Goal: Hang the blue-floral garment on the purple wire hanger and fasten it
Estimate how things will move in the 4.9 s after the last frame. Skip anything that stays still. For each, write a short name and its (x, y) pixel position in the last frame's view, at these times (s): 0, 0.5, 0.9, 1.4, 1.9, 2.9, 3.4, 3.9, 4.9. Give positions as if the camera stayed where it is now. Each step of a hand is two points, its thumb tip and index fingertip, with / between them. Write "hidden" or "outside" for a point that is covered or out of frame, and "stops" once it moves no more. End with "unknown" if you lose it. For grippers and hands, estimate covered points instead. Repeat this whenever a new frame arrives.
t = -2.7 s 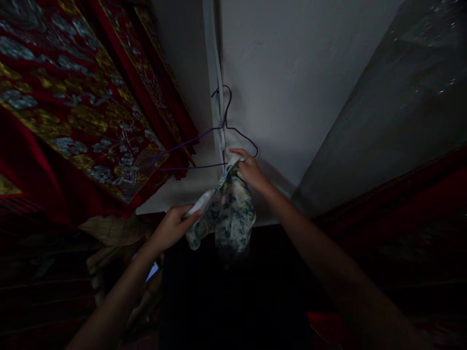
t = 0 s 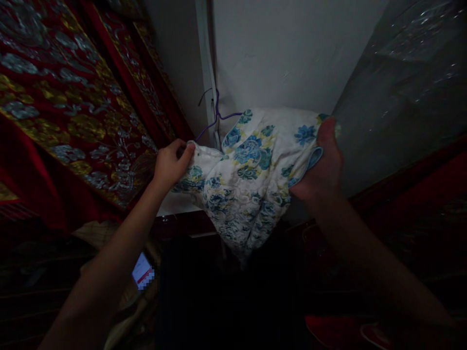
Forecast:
white garment with blue flowers: (244, 177) (247, 167) (223, 192) (183, 236) (215, 199) (222, 189) (219, 191) (231, 187) (230, 183)
purple wire hanger: (218, 122) (233, 110) (212, 134) (182, 196) (189, 127) (215, 139) stops
left hand: (194, 145)/(191, 151) (199, 141)/(199, 133) (187, 133)/(209, 144) (183, 197)/(179, 207) (174, 168)/(179, 160) (227, 222)/(234, 224) (234, 223)/(222, 222) (212, 134)/(197, 132) (225, 194)/(217, 167)
right hand: (320, 114)/(274, 118) (338, 113)/(305, 106) unknown

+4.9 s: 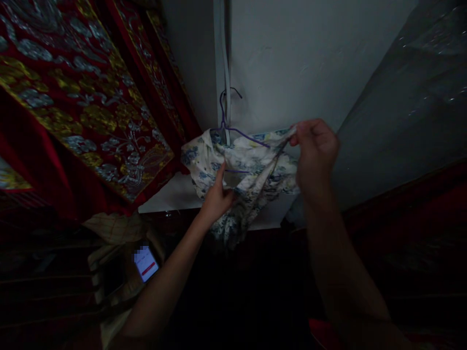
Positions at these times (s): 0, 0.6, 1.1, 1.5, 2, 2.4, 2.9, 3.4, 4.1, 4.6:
white garment with blue flowers: (241, 180) (239, 207) (216, 229) (238, 234) (230, 210) (226, 214) (226, 203) (235, 196) (242, 192) (234, 196)
left hand: (233, 192)/(226, 163) (207, 180)/(206, 173) (220, 240)/(221, 225) (216, 212)/(221, 204) (212, 223)/(209, 228) (201, 226)/(201, 233) (182, 179)/(188, 179) (184, 156)/(193, 147) (184, 144)/(183, 141) (188, 145)/(185, 149)
right hand: (302, 122)/(297, 132) (289, 211)/(288, 213) (240, 213)/(220, 226) (238, 203)/(228, 210) (247, 176)/(254, 181) (241, 172)/(235, 167) (254, 166)/(257, 173) (275, 164)/(289, 134) (296, 148)/(292, 156) (296, 150)/(276, 154)

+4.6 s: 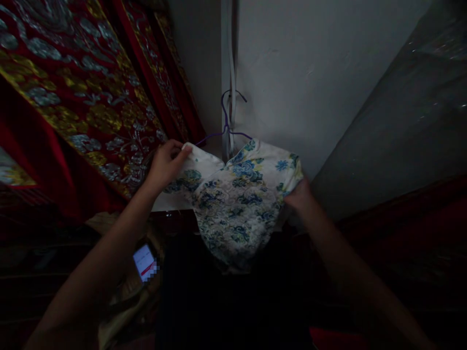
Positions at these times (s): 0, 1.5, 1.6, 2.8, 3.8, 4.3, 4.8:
white garment with blue flowers: (235, 199) (228, 208) (239, 189) (228, 197) (241, 190) (240, 191) (242, 187)
purple wire hanger: (227, 134) (257, 147) (269, 120) (242, 133) stops
left hand: (190, 147)/(187, 151) (200, 177)/(208, 187) (202, 185)/(216, 191) (226, 240)/(222, 223) (244, 238)/(247, 237) (232, 196)/(234, 182) (241, 169)/(239, 171)
right hand: (299, 154)/(278, 157) (263, 185)/(283, 157) (271, 163)/(299, 137) (246, 221)/(243, 233) (255, 193)/(252, 207) (250, 168)/(248, 180) (245, 174)/(244, 187)

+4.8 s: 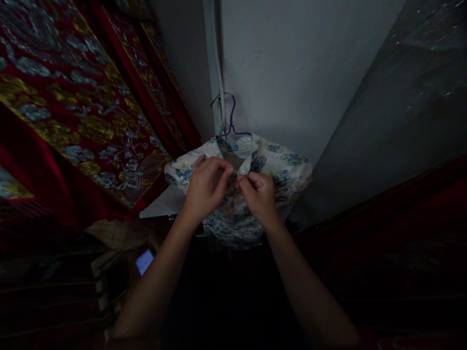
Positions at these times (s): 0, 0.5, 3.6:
white garment with blue flowers: (236, 187) (221, 197) (232, 204)
purple wire hanger: (232, 133) (232, 133) (244, 137)
left hand: (233, 170)/(232, 172) (162, 186)/(167, 191) (181, 195)/(192, 189)
right hand: (239, 174)/(238, 187) (233, 220)/(232, 231) (266, 175)/(265, 180)

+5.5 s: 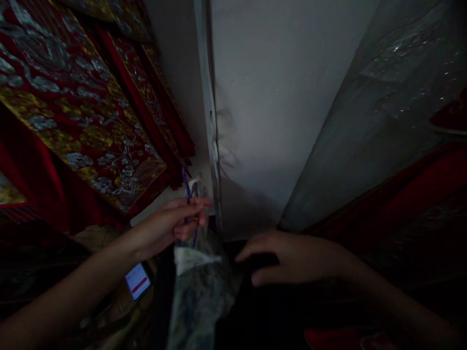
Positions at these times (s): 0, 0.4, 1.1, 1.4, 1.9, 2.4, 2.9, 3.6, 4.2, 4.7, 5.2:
white garment with blue flowers: (198, 282) (198, 238) (228, 194) (231, 199) (220, 195) (219, 193) (233, 196) (219, 199) (224, 199) (229, 202) (245, 202)
purple wire hanger: (190, 201) (180, 185) (215, 139) (211, 147) stops
left hand: (206, 204)/(212, 208) (177, 177)/(173, 182) (223, 208)/(223, 201) (227, 221)/(225, 224) (221, 228)/(223, 225) (228, 215)/(213, 214) (220, 159)/(204, 155) (218, 170)/(216, 168) (220, 164)/(220, 169) (221, 168)/(219, 174) (215, 173)/(210, 178)
right hand: (247, 256)/(232, 240) (244, 188)/(244, 198) (277, 142)/(267, 150) (281, 172)/(284, 167) (223, 237)/(222, 231) (225, 230)/(226, 233) (230, 228)/(233, 231) (224, 163)/(223, 163) (223, 166)/(223, 168) (225, 161)/(225, 164) (331, 180)/(326, 192)

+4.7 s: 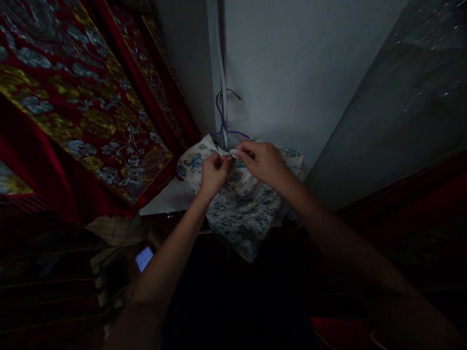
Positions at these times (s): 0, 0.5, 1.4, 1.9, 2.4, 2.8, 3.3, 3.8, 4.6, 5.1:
white garment with blue flowers: (241, 194) (258, 195) (224, 238) (239, 255) (237, 294) (218, 212) (237, 201) (230, 204) (237, 198) (244, 189)
left hand: (232, 159)/(229, 165) (225, 164)/(220, 169) (225, 222)/(227, 221) (210, 230)/(217, 239) (224, 273)/(226, 280) (187, 216)/(183, 221) (202, 189)/(198, 190) (183, 194)/(188, 192) (193, 158)/(198, 153) (185, 146)/(183, 146)
right hand: (237, 150)/(237, 154) (359, 171)/(352, 185) (241, 229)/(224, 234) (248, 222)/(234, 227) (232, 302)/(232, 304) (233, 175)/(224, 159) (267, 164)/(271, 169) (266, 170)/(267, 173) (284, 155)/(296, 135) (300, 135)/(298, 146)

